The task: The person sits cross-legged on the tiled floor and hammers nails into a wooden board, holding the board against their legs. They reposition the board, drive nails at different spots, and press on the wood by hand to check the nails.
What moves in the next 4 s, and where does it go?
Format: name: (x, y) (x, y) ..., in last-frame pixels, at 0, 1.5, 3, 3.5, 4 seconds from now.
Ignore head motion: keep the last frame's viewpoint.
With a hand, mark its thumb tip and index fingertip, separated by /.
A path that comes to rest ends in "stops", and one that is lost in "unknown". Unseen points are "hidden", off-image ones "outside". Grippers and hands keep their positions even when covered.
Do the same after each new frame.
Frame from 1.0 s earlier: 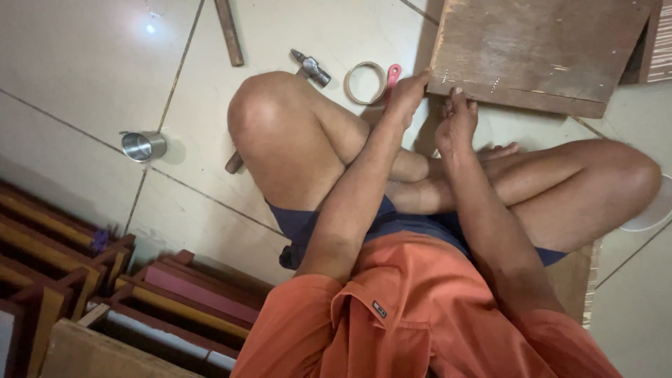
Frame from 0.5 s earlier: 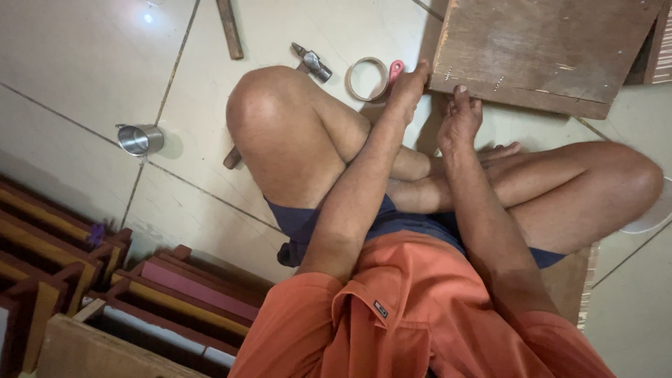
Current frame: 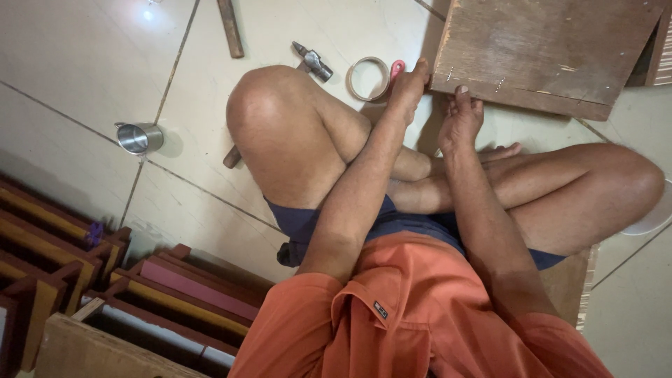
brown wooden board with nails: (543, 44) (540, 50) (538, 44) (534, 51) (494, 98)
left hand: (427, 51)/(436, 75) (432, 54)/(430, 75) outside outside (436, 68)/(422, 66)
right hand: (464, 76)/(469, 73) (462, 80)/(464, 78) (453, 95)/(459, 91) (454, 90)/(457, 90) (449, 83)/(451, 84)

